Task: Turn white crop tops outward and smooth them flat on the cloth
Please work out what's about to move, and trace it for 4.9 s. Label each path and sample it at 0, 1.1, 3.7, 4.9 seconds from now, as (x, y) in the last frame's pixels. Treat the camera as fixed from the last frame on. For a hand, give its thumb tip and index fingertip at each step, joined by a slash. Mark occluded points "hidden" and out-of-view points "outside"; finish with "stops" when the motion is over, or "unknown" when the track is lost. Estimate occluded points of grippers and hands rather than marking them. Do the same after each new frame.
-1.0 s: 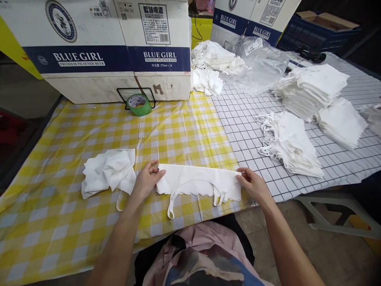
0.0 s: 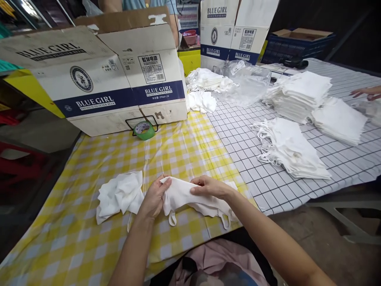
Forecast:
white scalloped crop top: (193, 196) (200, 184) (190, 152) (190, 162)
left hand: (173, 179)/(172, 178) (191, 176)/(194, 173) (188, 146)/(185, 144) (186, 145)/(189, 144)
right hand: (193, 190)/(192, 194) (202, 173)/(196, 167) (195, 141)/(191, 143) (198, 144)/(194, 144)

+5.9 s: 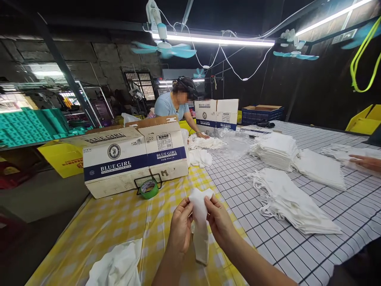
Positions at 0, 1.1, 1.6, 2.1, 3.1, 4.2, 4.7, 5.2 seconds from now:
white scalloped crop top: (200, 218) (198, 216) (216, 249) (211, 248) (220, 253) (223, 255) (218, 259) (217, 257)
left hand: (194, 202)/(196, 197) (188, 242)/(190, 241) (182, 277)/(184, 280) (181, 250)/(181, 244) outside (186, 262)/(181, 257) (185, 249)/(180, 256) (178, 246)/(180, 244)
right hand: (207, 197)/(202, 196) (214, 189)/(211, 188) (258, 253)/(257, 250) (236, 222)/(235, 221) (280, 262)/(273, 262) (290, 270)/(288, 277) (248, 225)/(250, 227) (243, 219)/(243, 214)

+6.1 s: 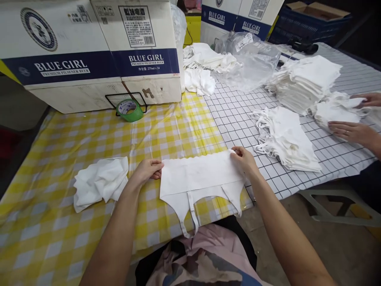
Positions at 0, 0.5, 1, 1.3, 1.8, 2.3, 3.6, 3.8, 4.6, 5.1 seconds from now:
white scalloped crop top: (201, 177) (201, 176) (201, 176) (202, 176) (203, 174) (197, 150) (195, 174) (195, 174) (198, 176) (199, 176)
left hand: (167, 165)/(166, 167) (165, 163)/(167, 165) (165, 164)/(165, 166) (164, 163)/(165, 166) (165, 157)/(164, 158) (145, 173)/(149, 173) (158, 198)/(162, 193) (158, 198)/(162, 193) (167, 178)/(168, 170) (192, 168)/(183, 159)
right hand: (233, 154)/(232, 150) (233, 154)/(232, 150) (233, 153)/(232, 150) (233, 153)/(232, 150) (233, 153)/(231, 149) (246, 159)/(243, 157) (243, 183)/(238, 182) (243, 183)/(239, 182) (237, 162)/(232, 160) (215, 155)/(212, 153)

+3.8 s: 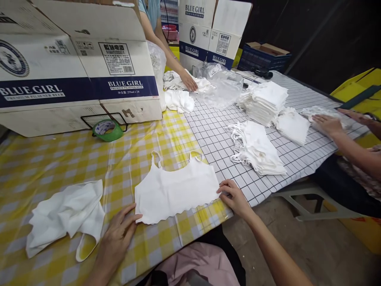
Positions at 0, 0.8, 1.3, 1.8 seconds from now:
white scalloped crop top: (177, 191) (180, 192) (181, 192) (181, 172)
left hand: (136, 223)/(141, 216) (146, 199)/(148, 190) (174, 185)/(164, 177) (169, 161)/(175, 157)
right hand: (223, 194)/(218, 193) (214, 174)/(209, 172) (195, 169)/(192, 168) (190, 153)/(188, 157)

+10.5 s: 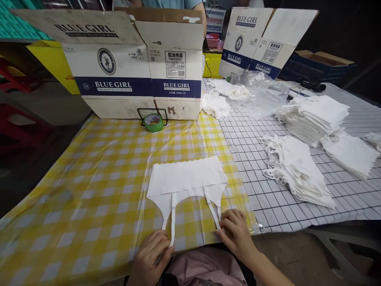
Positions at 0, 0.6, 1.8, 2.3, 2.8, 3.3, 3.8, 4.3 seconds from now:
white scalloped crop top: (187, 179) (187, 180) (187, 179) (185, 155) (188, 192) stops
left hand: (169, 249)/(171, 251) (164, 249)/(167, 248) (162, 172)/(157, 173) (145, 171)/(139, 174) (144, 226)/(148, 228) (152, 223)/(154, 219) (150, 223)/(153, 223) (149, 210)/(150, 210)
right hand: (220, 229)/(222, 230) (226, 227)/(228, 234) (216, 164)/(220, 164) (228, 156)/(226, 154) (235, 207)/(229, 205) (227, 209)/(226, 204) (227, 209)/(227, 205) (222, 204)/(220, 206)

